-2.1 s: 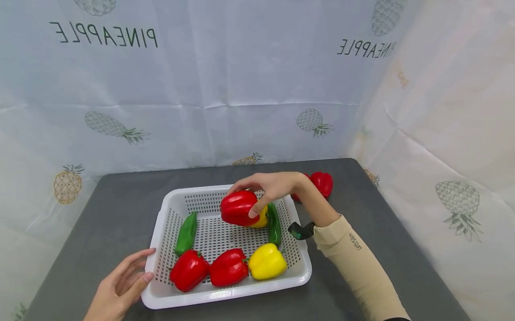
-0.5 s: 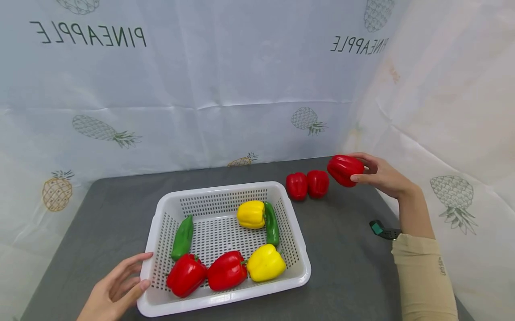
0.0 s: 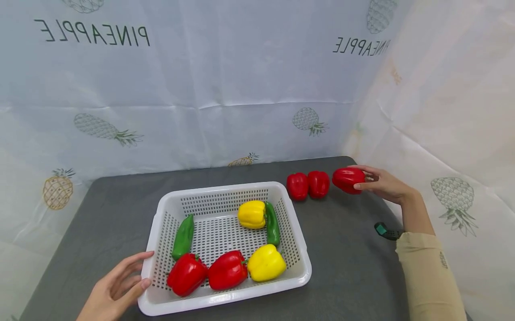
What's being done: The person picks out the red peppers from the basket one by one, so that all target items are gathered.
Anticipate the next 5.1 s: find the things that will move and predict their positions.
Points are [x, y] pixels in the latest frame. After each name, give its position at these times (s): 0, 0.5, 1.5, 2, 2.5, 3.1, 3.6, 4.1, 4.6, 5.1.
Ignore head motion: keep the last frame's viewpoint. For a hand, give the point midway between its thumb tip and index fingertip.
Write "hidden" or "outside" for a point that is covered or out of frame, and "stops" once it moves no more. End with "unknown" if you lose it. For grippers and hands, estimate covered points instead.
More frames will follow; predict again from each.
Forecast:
red bell pepper: [348, 180] [345, 191] [341, 187] stops
right hand: [355, 179] [351, 188] [344, 181] [342, 178] [343, 174] [322, 151] [278, 153] [246, 172] [224, 194] [202, 216]

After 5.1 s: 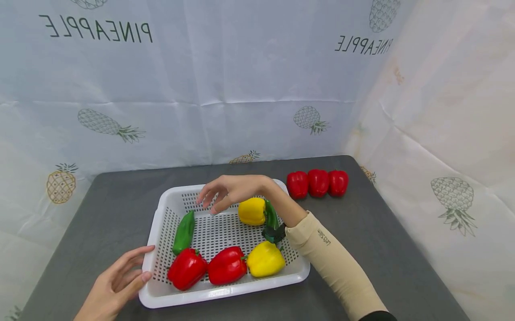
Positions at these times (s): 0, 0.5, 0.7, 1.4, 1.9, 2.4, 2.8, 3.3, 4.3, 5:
red bell pepper: [188, 269] [188, 269] [188, 269] [187, 269] [186, 272] [188, 272] [191, 260] [205, 234] [283, 184] [308, 194]
right hand: [202, 212] [190, 241] [193, 252] [185, 267] [183, 271] [179, 274] [181, 262] [199, 232] [281, 181] [307, 193]

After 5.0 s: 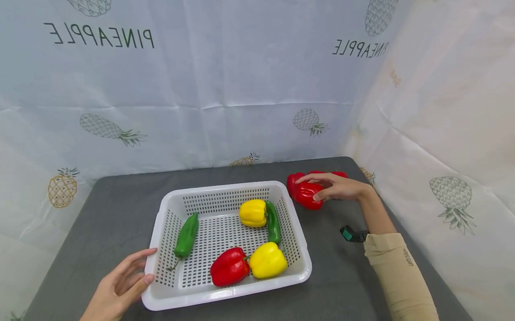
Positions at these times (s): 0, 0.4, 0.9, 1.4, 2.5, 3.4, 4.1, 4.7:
red bell pepper: [308, 195] [308, 208] [308, 212] [307, 212] [306, 211] stops
right hand: [307, 194] [306, 207] [307, 209] [309, 206] [308, 206] [307, 201] [291, 184] [239, 201]

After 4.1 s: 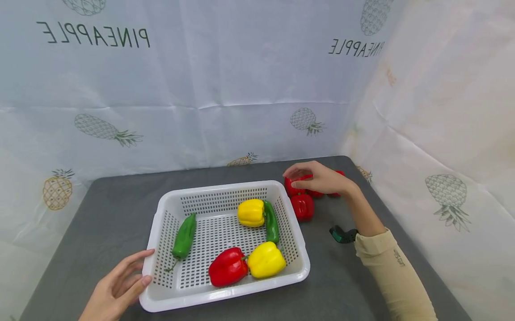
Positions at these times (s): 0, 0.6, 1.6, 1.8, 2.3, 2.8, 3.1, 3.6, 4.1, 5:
red bell pepper: [228, 267] [228, 267] [228, 267] [228, 267] [228, 268] [227, 266] [224, 256] [232, 227] [267, 207] [327, 190]
right hand: [289, 183] [237, 201] [216, 250] [216, 254] [219, 262] [219, 260] [218, 248] [233, 219] [271, 199] [334, 185]

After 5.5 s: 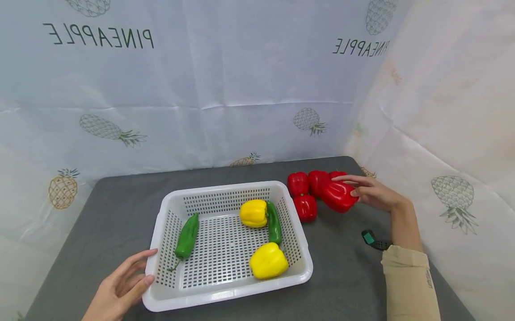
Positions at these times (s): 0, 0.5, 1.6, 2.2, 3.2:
red bell pepper: [338, 195] [336, 205] [333, 212] [331, 212] [329, 211]
right hand: [345, 189] [342, 198] [337, 204] [336, 207] [333, 206]

